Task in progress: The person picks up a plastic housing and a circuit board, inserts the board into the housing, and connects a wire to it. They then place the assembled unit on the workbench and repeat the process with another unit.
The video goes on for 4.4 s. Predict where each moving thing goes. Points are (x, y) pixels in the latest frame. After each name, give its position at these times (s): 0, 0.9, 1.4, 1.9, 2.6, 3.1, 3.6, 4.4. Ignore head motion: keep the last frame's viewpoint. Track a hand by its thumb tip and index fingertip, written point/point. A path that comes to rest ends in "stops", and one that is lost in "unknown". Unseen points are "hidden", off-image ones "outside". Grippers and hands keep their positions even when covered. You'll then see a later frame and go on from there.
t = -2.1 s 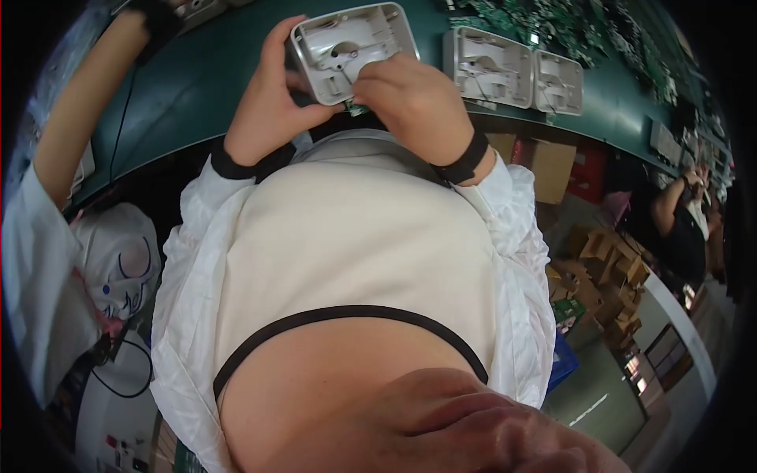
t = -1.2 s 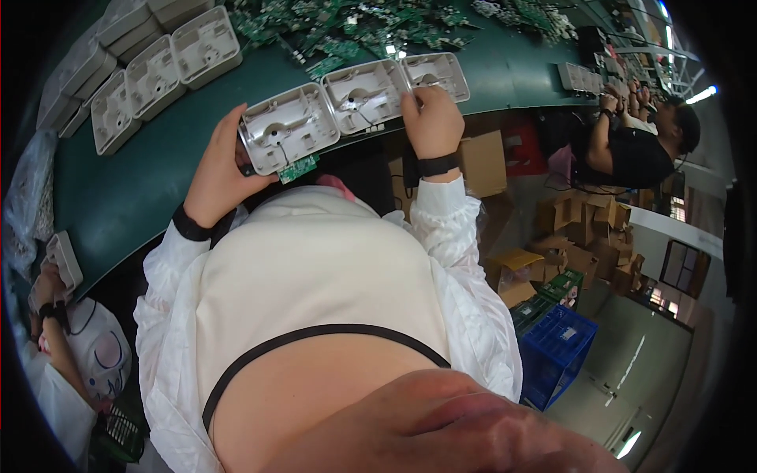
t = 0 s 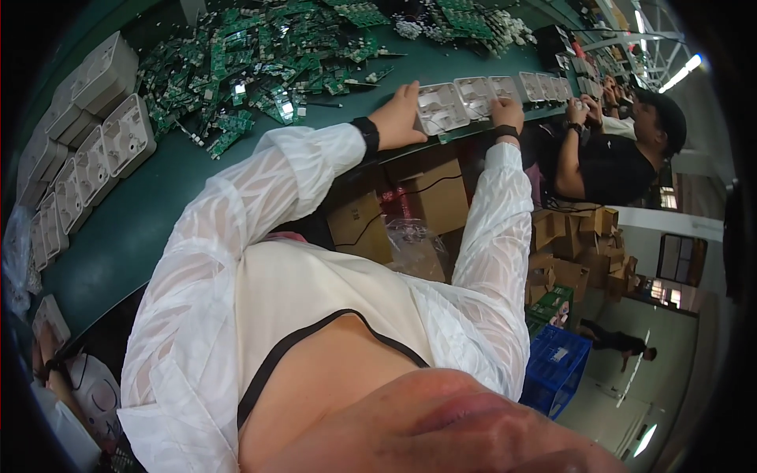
white plastic housing: (128, 134) (128, 126) (133, 124) (193, 187) (229, 195) (228, 195) (231, 192) (226, 196)
green circuit board with wire: hidden hidden hidden hidden (332, 98) (331, 95) (290, 137) (267, 148)
left hand: (426, 140)/(414, 83) (155, 146)/(147, 127) (134, 159)/(134, 148) (171, 240)/(172, 224) (202, 233)/(205, 222) (208, 241)/(194, 187) (235, 237)/(190, 162) (241, 237)/(202, 167)
right hand: (493, 99)/(496, 100) (410, 136)/(411, 131) (348, 122)/(351, 111) (299, 104)/(305, 87) (340, 96)/(335, 90) (347, 121)/(336, 118) (275, 174)/(273, 164) (252, 194)/(252, 188)

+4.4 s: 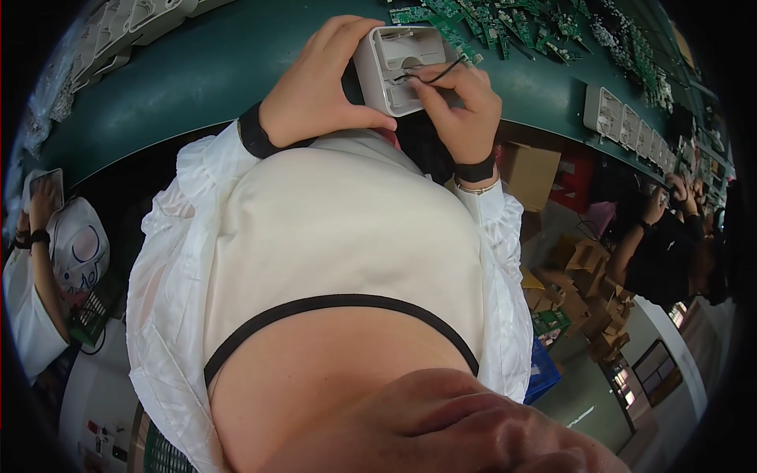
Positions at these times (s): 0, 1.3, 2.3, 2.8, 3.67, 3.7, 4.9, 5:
white plastic housing: (403, 70) (410, 70) (405, 67) (407, 69) (426, 73) (441, 75) (574, 96) (574, 96)
white plastic housing: outside outside outside outside outside outside (371, 41) (376, 56)
green circuit board with wire: (465, 50) (468, 61) (413, 109) (409, 117) (423, 129) (438, 133) (573, 128) (573, 128)
left hand: (388, 121)/(385, 25) (371, 112)/(387, 23) (380, 109)/(394, 17) (380, 120)/(390, 15) (351, 87)/(341, 14) (337, 68)/outside (308, 91)/(315, 70) (320, 105)/(330, 86)
right hand: (420, 82)/(426, 77) (466, 75)/(452, 56) (394, 121)/(409, 94) (394, 122)/(406, 102) (437, 120)/(433, 114) (448, 123)/(445, 119) (474, 66)/(476, 55) (459, 54)/(456, 50)

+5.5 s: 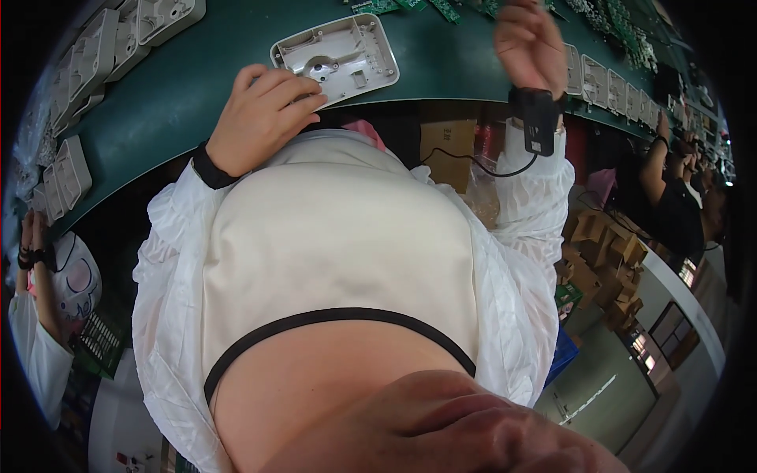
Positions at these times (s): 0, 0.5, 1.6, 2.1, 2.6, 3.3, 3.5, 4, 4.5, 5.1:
white plastic housing: (336, 60) (323, 68) (338, 77) (339, 75) (346, 69) (331, 70) (331, 75) (344, 67) (335, 68) (426, 62)
green circuit board with wire: hidden (469, 6) (392, 36) (361, 36) (373, 26) (356, 105) (353, 123) (357, 116) (344, 125) (426, 121)
left hand: (310, 118)/(320, 101) (315, 84)/(278, 29) (335, 129)/(310, 27) (335, 129)/(317, 29) (337, 122)/(317, 30) (333, 113)/(304, 20) (335, 128)/(296, 49) (337, 117)/(308, 31) (334, 123)/(309, 36) (216, 25)/outside
right hand: (529, 2)/outside (466, 28)/(462, 6) (350, 89)/(346, 77) (352, 87)/(353, 79) (385, 76)/(386, 64) (387, 110)/(385, 97) (382, 136)/(378, 124) (363, 132)/(367, 108) (358, 122)/(352, 97) (430, 119)/(427, 104)

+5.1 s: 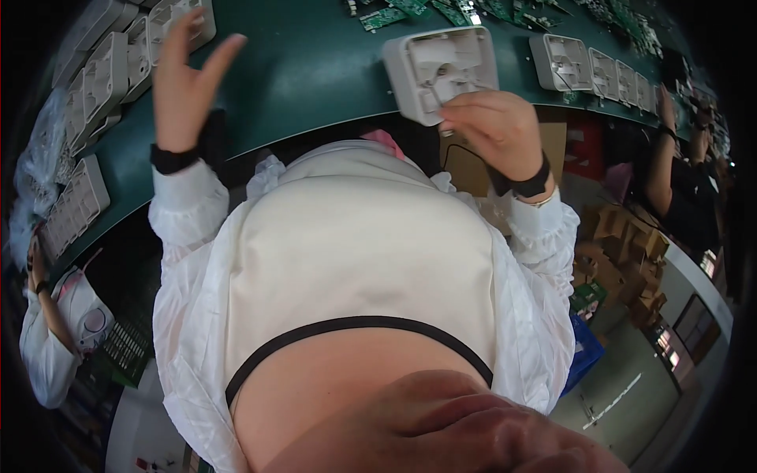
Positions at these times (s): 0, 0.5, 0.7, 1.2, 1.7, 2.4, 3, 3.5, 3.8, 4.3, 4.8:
white plastic housing: (442, 73) (511, 65) (510, 64) (522, 63) stops
white plastic housing: (183, 24) (189, 19) (203, 29) (306, 74) (311, 76) (285, 85) (290, 90) (296, 91) (295, 88) (309, 77) (306, 83)
green circuit board with wire: (447, 130) (516, 107) (519, 105) hidden hidden hidden (523, 103) stops
green circuit board with wire: hidden hidden hidden hidden hidden (407, 8) (351, 36) (358, 31) (358, 53) (362, 74) (323, 132)
left hand: (235, 43)/(202, 11) (206, 31)/(198, 19) (209, 57)/(202, 43) (283, 131)/(291, 123) (304, 127)/(276, 64) (307, 154)/(216, 75) (328, 147)/(248, 68) (329, 149)/(259, 57) (315, 150)/(241, 74) (312, 138)/(266, 52) (316, 136)/(266, 50)
right hand: (450, 127)/(446, 112) (519, 102)/(515, 91) (520, 103)/(514, 87) outside outside (390, 27)/(376, 19) (332, 89)/(326, 78) (338, 95)/(327, 87) (367, 64)/(361, 47) (369, 78)/(351, 53) (335, 148)/(334, 118)

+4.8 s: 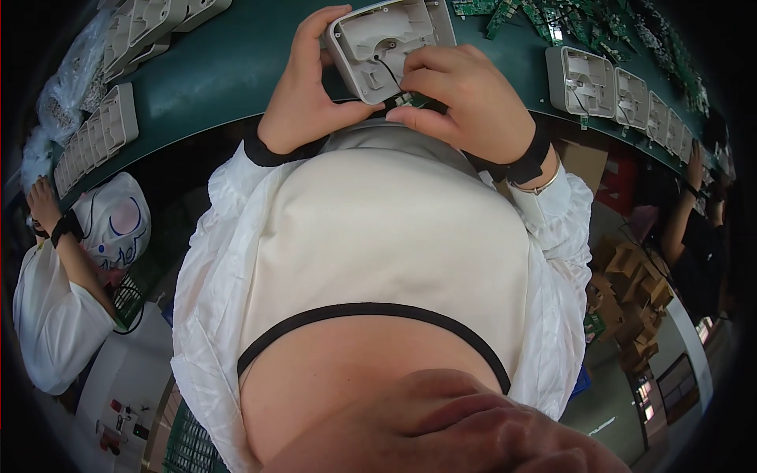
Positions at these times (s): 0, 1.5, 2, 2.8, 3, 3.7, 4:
white plastic housing: (390, 47) (503, 89) (527, 65) (513, 52) stops
white plastic housing: hidden (159, 3) (159, 3) (159, 3) (159, 3) (174, 0) (343, 18)
green circuit board with wire: (399, 101) (500, 141) (515, 112) (516, 102) stops
green circuit board with wire: hidden hidden (490, 5) (508, 47) (517, 49) (568, 46) (554, 48)
left hand: (384, 103)/(357, 2) (467, 16)/(474, 3) (477, 6)/outside (373, 41)/outside (248, 1)/outside (189, 23)/(179, 25) (317, 80)/(309, 74)
right hand: (404, 120)/(409, 89) (493, 136)/(494, 130) (506, 104)/(508, 99) (507, 68)/(506, 52) (535, 61)/(530, 48) (599, 70)/(596, 56) (560, 57)/(558, 37)

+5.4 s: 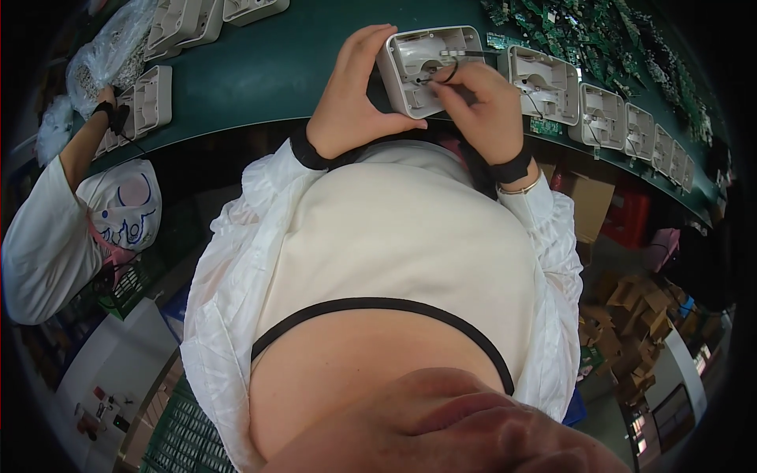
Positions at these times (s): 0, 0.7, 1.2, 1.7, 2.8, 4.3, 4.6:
white plastic housing: (601, 117) (601, 117) (601, 117) (601, 117) (601, 117) (658, 165) (677, 166)
white plastic housing: (542, 85) (542, 85) (542, 85) (542, 85) (542, 85) (648, 149) (668, 150)
white plastic housing: (432, 71) (429, 73) (429, 69) (425, 62) (423, 63) (598, 118) (643, 135)
green circuit board with wire: (545, 127) (545, 127) (545, 127) (545, 127) (545, 127) (643, 179) (663, 173)
green circuit board with wire: (455, 54) (442, 53) (469, 50) (450, 97) (422, 115) (584, 152) (633, 160)
left hand: (419, 125)/(398, 28) (411, 117)/(395, 32) (413, 120)/(392, 33) (410, 117)/(383, 31) (406, 116)/(380, 31) (562, 137)/(574, 70) (622, 151)/(629, 97)
right hand: (441, 85)/(440, 73) (463, 52)/(462, 35) (485, 63)/(474, 43) (462, 105)/(453, 82) (432, 108)/(435, 97) (644, 158)/(646, 161) (667, 158)/(670, 161)

